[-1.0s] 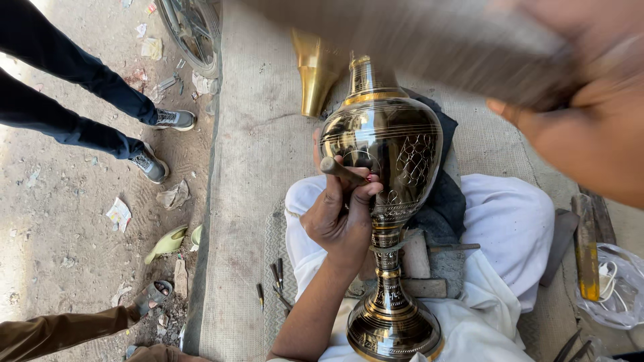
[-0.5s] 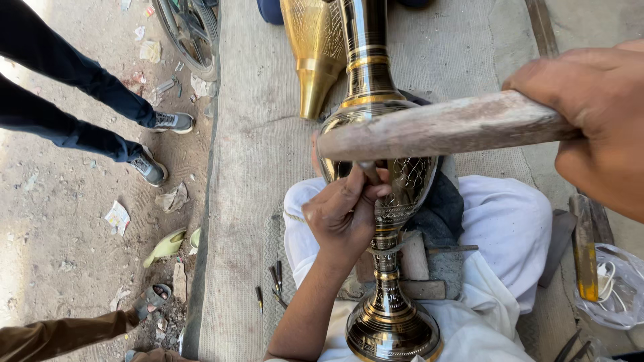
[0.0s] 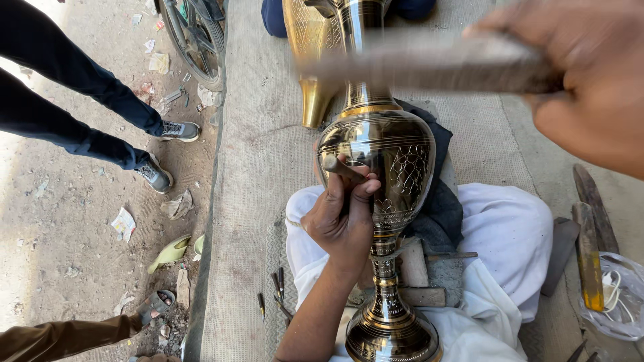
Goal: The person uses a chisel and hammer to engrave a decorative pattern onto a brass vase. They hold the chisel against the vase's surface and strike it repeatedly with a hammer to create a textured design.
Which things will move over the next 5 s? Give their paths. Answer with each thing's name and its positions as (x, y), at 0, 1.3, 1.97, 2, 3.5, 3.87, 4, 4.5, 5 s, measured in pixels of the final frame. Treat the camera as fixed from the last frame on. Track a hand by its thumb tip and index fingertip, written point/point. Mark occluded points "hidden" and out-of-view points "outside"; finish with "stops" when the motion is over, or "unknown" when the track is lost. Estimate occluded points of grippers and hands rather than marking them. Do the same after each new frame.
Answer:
wooden mallet stick: (438, 63) (485, 161) (553, 178) (508, 176) (481, 163) (519, 109) (456, 126) outside (497, 67)
metal engraving chisel: (345, 171) (426, 160) (434, 172) (427, 169) (289, 136) (368, 97) (369, 101) (370, 100) (411, 108)
left hand: (367, 179)/(340, 155) (381, 183)/(417, 165) (381, 182)/(427, 165) (379, 180)/(427, 160) (317, 155)/(291, 123) (379, 121)/(361, 76) (380, 127)/(364, 80) (377, 123)/(368, 81) (401, 134)/(421, 93)
right hand: (519, 93)/(472, 54) (531, 197)/(522, 164) (529, 193)/(540, 169) (530, 194)/(536, 168) (498, 202)/(518, 183) (490, 176)/(518, 129) (503, 154)/(487, 117) (483, 51)/(483, 32) (521, 111)/(530, 72)

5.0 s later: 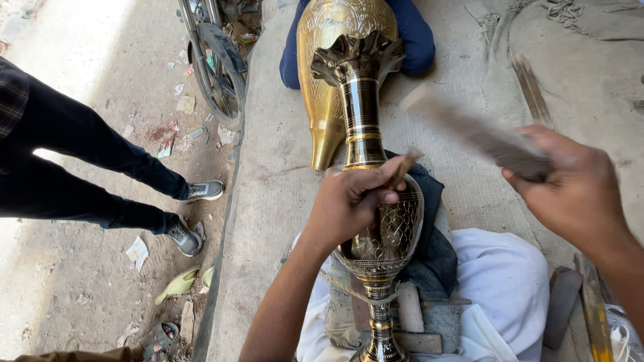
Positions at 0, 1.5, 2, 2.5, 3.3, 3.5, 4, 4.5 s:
wooden mallet stick: (478, 136) (459, 70) (412, 99) (437, 95) (442, 64) (416, 68) (361, 59) (410, 127)
metal engraving chisel: (401, 171) (366, 162) (361, 178) (356, 156) (363, 164) (352, 170) (336, 189) (336, 181)
left hand: (394, 192)/(409, 160) (376, 185)/(367, 156) (367, 191)/(361, 167) (370, 180)/(354, 147) (368, 187)/(364, 160) (360, 187)/(355, 163) (357, 200)/(331, 174) (358, 193)/(335, 167)
right hand: (502, 173)/(507, 141) (479, 135)/(458, 100) (488, 122)/(461, 93) (515, 118)/(477, 102) (490, 133)/(472, 118) (486, 114)/(459, 95) (434, 122)/(408, 96) (494, 111)/(462, 100)

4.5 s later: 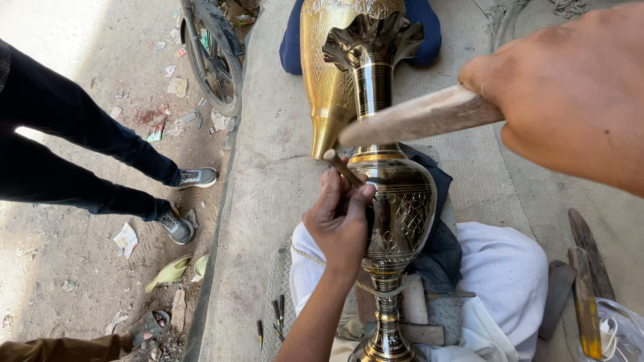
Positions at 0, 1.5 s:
wooden mallet stick: (428, 116) (492, 164)
metal engraving chisel: (345, 170) (420, 181)
left hand: (368, 183)/(345, 155) (396, 195)/(429, 167)
right hand: (519, 100)/(485, 88) (513, 182)/(518, 164)

